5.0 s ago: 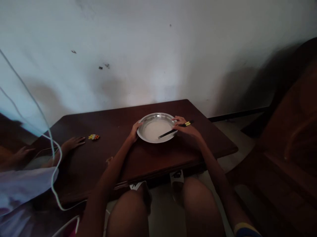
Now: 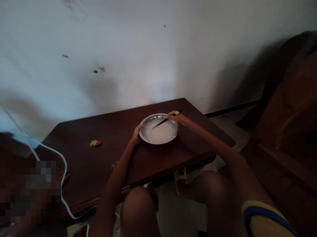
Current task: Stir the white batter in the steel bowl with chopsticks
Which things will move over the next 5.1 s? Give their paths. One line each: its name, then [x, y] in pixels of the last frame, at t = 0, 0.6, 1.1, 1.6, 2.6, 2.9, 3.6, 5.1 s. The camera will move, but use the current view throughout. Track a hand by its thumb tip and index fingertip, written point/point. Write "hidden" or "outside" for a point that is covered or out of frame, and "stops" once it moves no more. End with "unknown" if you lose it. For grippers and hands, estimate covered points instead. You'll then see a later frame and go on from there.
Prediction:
black chopsticks with yellow decoration: [167, 119] [180, 118] [180, 119] [181, 123] [179, 123] [175, 116] [168, 124] [169, 127]
right hand: [166, 119]/[168, 121] [175, 117]/[177, 120] [174, 118]/[179, 121] [174, 120]/[180, 123] [174, 121]/[179, 123] [169, 118]/[175, 120] [165, 123]/[171, 125] [166, 128]/[171, 128]

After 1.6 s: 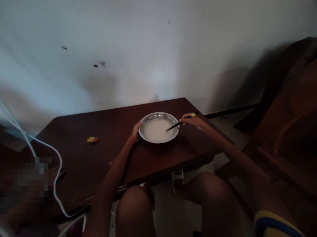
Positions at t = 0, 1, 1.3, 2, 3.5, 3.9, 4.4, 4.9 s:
black chopsticks with yellow decoration: [181, 122] [179, 122] [176, 115] [168, 122] [169, 126] [179, 126] stops
right hand: [175, 119]/[180, 122] [174, 120]/[179, 122] [170, 116]/[175, 119] [165, 121]/[171, 124] [166, 126]/[171, 127] [174, 126]/[177, 128] stops

